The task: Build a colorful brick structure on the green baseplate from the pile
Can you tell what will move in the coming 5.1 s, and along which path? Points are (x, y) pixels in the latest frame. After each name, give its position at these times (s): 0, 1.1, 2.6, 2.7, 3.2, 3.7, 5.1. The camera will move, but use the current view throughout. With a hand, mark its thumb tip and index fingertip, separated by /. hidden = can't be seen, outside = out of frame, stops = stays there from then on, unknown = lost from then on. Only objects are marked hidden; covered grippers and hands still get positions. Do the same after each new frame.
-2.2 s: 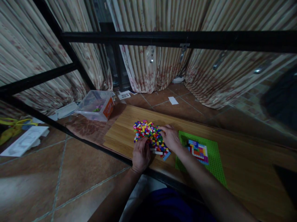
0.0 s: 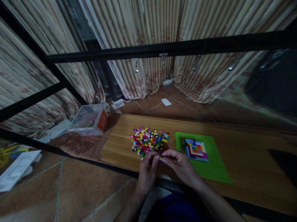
small dark purple brick: (162, 160) (205, 143) (195, 141) stops
left hand: (159, 157)/(160, 158) (160, 146)/(162, 143) (157, 149)/(159, 146) (158, 149)/(160, 146) (158, 149)/(160, 146) (154, 148)/(157, 145) (151, 147)/(154, 142)
right hand: (162, 158)/(160, 158) (206, 143)/(204, 142) (198, 140)/(194, 140) (197, 140)/(194, 140) (194, 140)/(190, 140) (200, 145)/(195, 142) (193, 153)/(192, 152)

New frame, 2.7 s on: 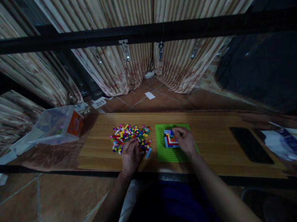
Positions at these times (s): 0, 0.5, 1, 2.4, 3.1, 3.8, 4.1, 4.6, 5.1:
long white brick: hidden hidden hidden (167, 141) (174, 133) (173, 135) stops
left hand: (137, 146)/(139, 142) (138, 146)/(140, 142) (134, 145)/(137, 142) (130, 145)/(132, 140) (132, 145)/(134, 141) (132, 145)/(135, 141) (132, 145)/(135, 141) (132, 145)/(135, 141) (121, 151)/(124, 146)
right hand: (174, 130)/(172, 130) (171, 131)/(169, 131) (175, 135)/(171, 133) (169, 144)/(168, 144) (174, 136)/(174, 136) (178, 131)/(176, 130) (174, 131)/(172, 130) (174, 132)/(171, 131) (174, 134)/(171, 130)

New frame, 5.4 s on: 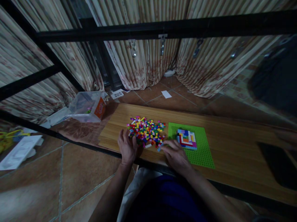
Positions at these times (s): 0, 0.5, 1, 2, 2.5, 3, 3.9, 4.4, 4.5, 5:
red brick: hidden hidden hidden hidden (165, 150) (171, 150) (197, 133) (193, 134) stops
left hand: (134, 137)/(128, 130) (136, 134)/(129, 127) (137, 135)/(132, 129) (133, 128)/(135, 129) (165, 156)/(164, 157) (164, 154)/(163, 155) (146, 136)/(145, 131) (146, 135)/(145, 131) stops
right hand: (166, 149)/(160, 148) (164, 148)/(159, 147) (163, 148)/(160, 147) (162, 147)/(159, 144) (162, 152)/(160, 153) (170, 152)/(165, 152) (198, 135)/(195, 130) (192, 133)/(189, 131) (192, 133)/(188, 131) (196, 131)/(193, 129)

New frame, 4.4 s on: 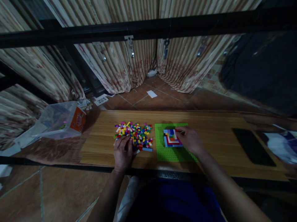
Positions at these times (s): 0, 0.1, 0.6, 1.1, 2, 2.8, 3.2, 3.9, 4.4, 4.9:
short white brick: (137, 152) (137, 152) (137, 152) (137, 152) (137, 152) (137, 152) (137, 152) (136, 154) (147, 145) hidden
left hand: (132, 142)/(131, 138) (131, 142)/(131, 138) (130, 142)/(130, 138) (130, 142)/(130, 139) (131, 142)/(131, 139) (131, 142)/(131, 139) (130, 142)/(131, 140) (120, 142)/(124, 139) (119, 142)/(121, 139) (118, 143)/(120, 140)
right hand: (177, 132)/(174, 130) (177, 131)/(174, 130) (180, 129)/(178, 127) (176, 128)/(174, 129) (183, 127)/(177, 127) (178, 133)/(173, 130) (180, 135)/(177, 129) (137, 156)/(134, 154) (147, 147)/(144, 145) (130, 156)/(130, 154)

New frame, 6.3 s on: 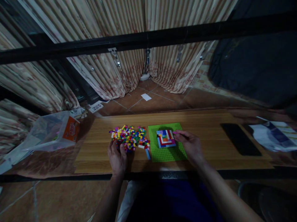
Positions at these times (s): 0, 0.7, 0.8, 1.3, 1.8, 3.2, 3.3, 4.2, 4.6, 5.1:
short white brick: (141, 147) (141, 147) (141, 147) (141, 147) (141, 147) (141, 147) (140, 147) (146, 145) (176, 132) (172, 131)
right hand: (174, 134)/(174, 132) (172, 132)/(170, 133) (173, 131)/(171, 132) (169, 128)/(169, 129) (169, 129)/(169, 131) (142, 149)/(141, 148) (142, 148)/(141, 148) (146, 146)/(145, 147) (176, 134)/(175, 132) (175, 132)/(171, 131)

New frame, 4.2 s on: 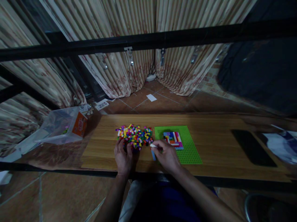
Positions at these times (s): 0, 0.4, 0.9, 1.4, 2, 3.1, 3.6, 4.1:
short white brick: (153, 146) (184, 135) (180, 133) (179, 133) (179, 133) stops
right hand: (153, 147)/(151, 147) (184, 137)/(182, 134) (183, 134)/(179, 133) (181, 136)/(178, 134) (180, 131)/(177, 132) (180, 132)/(176, 133) (176, 144)/(173, 141) (154, 155)/(152, 152)

